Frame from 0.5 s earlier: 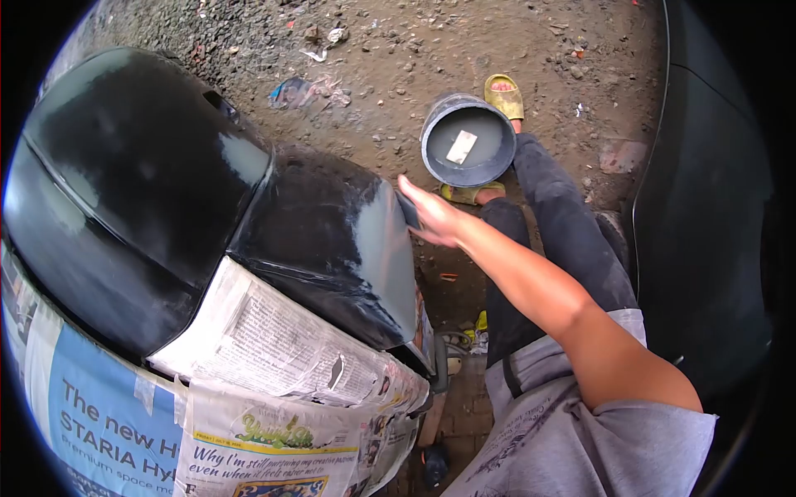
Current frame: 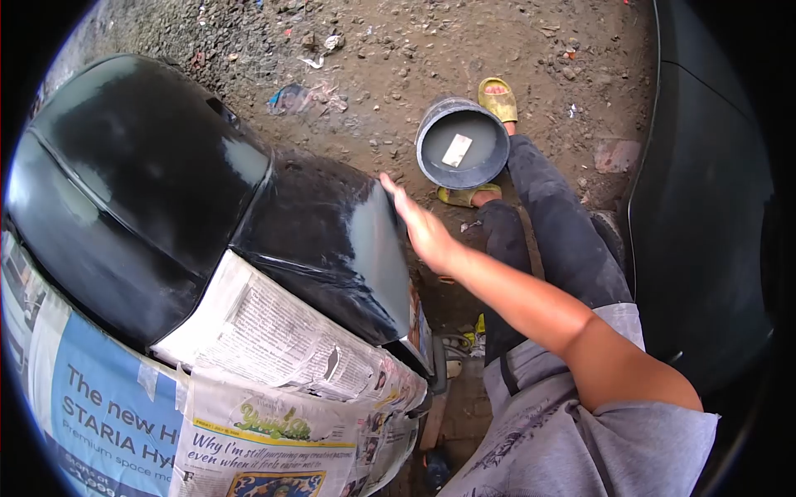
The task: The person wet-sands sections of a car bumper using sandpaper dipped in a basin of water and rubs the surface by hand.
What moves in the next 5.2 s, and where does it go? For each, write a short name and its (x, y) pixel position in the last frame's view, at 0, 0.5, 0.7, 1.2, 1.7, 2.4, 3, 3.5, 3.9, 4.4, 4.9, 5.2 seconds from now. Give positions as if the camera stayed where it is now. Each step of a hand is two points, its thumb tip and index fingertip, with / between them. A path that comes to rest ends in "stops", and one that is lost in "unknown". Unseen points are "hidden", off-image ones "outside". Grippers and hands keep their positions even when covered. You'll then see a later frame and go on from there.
dark gray sandpaper sheet: hidden (323, 214) hidden hidden hidden (407, 249) (417, 324) (447, 393) (412, 348) (402, 345) (395, 342) (390, 340)

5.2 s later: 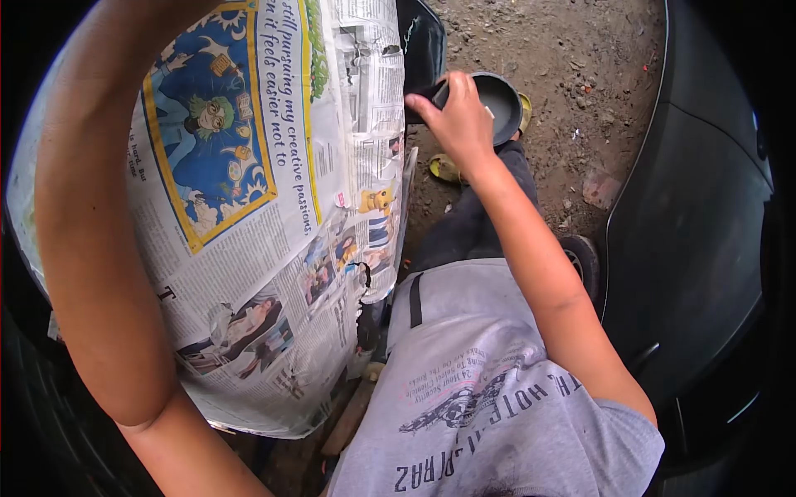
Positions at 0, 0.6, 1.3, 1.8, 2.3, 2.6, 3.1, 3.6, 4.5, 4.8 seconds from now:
dark gray sandpaper sheet: (432, 94) (448, 113) (464, 70) (461, 53) (449, 59) (449, 28) (442, 7) outside (447, 58) (448, 42)
right hand: (411, 101)/(446, 84) (429, 104)/(458, 97) (445, 60)/(450, 61) (442, 49)/(457, 46) (431, 59)/(457, 56) (424, 26)/(450, 23) (420, 10)/(445, 5) outside (425, 79)/(453, 52) (424, 70)/(452, 41)

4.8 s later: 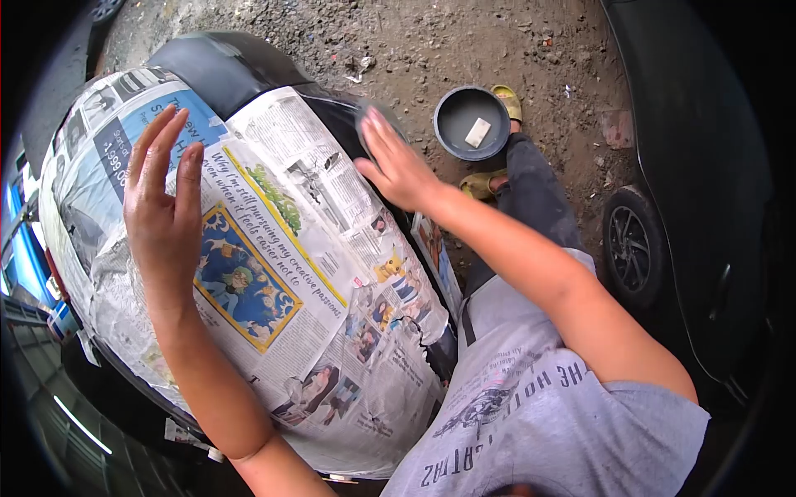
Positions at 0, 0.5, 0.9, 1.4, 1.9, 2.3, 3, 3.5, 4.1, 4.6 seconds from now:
dark gray sandpaper sheet: (363, 127) (343, 114) (356, 124) (391, 171) (393, 171) (382, 187) hidden hidden (412, 145) (474, 116)
right hand: (359, 163)/(368, 122) (342, 134)/(339, 105) (367, 152)/(359, 121) (396, 202)/(375, 182) (404, 209)/(384, 191) (395, 220)/(383, 182) (396, 119)/(393, 121) (415, 126)/(394, 137) (409, 128)/(395, 138) (360, 97)/(356, 97)

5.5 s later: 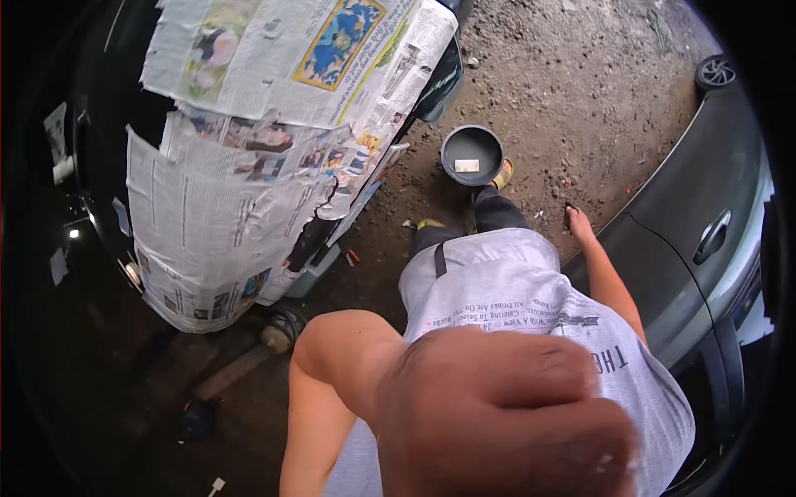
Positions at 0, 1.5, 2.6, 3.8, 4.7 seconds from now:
dark gray sandpaper sheet: (568, 210) (484, 220) (468, 157) hidden (404, 134)
left hand: (610, 471)/(556, 488) (410, 336)/(418, 338) (302, 294)/(294, 293) stops
right hand: (567, 204)/(567, 212) (483, 232)/(485, 219) (464, 155)/(464, 154) (421, 161)/(412, 154) (411, 142)/(402, 142)

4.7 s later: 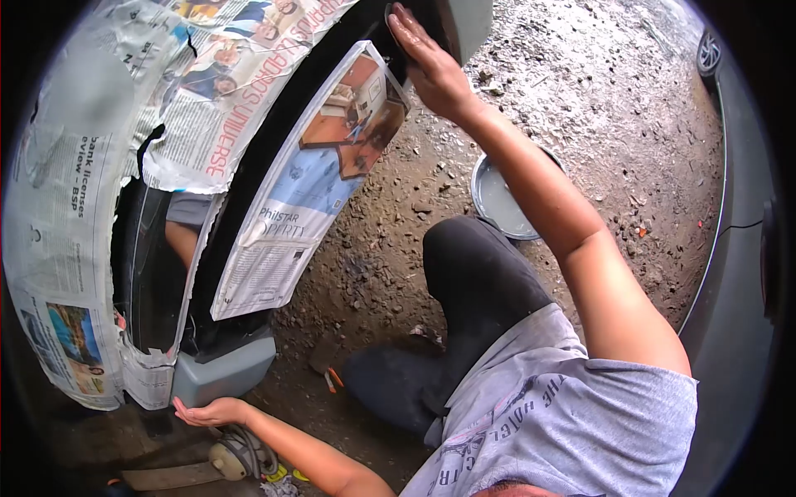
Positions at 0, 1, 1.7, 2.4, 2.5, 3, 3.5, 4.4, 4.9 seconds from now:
dark gray sandpaper sheet: (391, 20) (380, 22) (426, 31) (419, 28) (418, 27) (413, 24) (449, 29) (430, 12) (431, 26)
left hand: (187, 413)/(175, 396) (187, 408)/(175, 394) (187, 409)/(174, 395) (187, 409)/(173, 393) (186, 409)/(174, 393) (188, 411)/(174, 395) (189, 407)/(185, 410) (201, 408)/(198, 413) (198, 406)/(196, 411)
right hand: (412, 65)/(383, 24) (395, 63)/(385, 22) (431, 38)/outside (431, 20)/(385, 7) (396, 39)/(363, 25) (438, 13)/outside (438, 14)/(408, 10) (427, 8)/(382, 1) (416, 19)/outside

